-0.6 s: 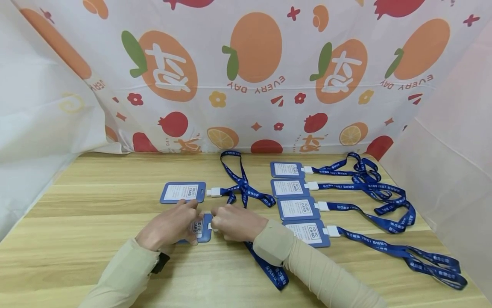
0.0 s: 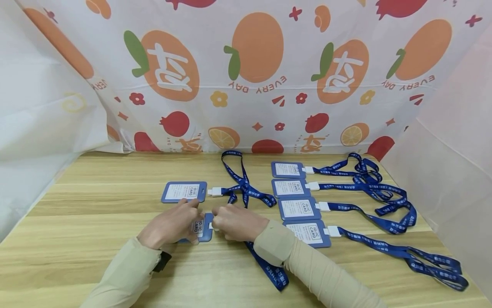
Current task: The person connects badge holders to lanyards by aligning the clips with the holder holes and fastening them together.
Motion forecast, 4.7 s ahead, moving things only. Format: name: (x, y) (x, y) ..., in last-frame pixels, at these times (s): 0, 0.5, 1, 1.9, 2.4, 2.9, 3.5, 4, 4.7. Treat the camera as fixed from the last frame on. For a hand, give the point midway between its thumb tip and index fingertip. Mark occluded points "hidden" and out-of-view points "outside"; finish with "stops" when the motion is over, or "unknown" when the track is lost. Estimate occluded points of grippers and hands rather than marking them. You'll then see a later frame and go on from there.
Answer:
left hand: (188, 235) (188, 235) (189, 234) (189, 234) (188, 234) (192, 218) (187, 203) (183, 199) (181, 196)
right hand: (203, 231) (203, 231) (203, 231) (202, 231) (201, 230) (195, 221) (201, 207) (201, 200) (201, 198)

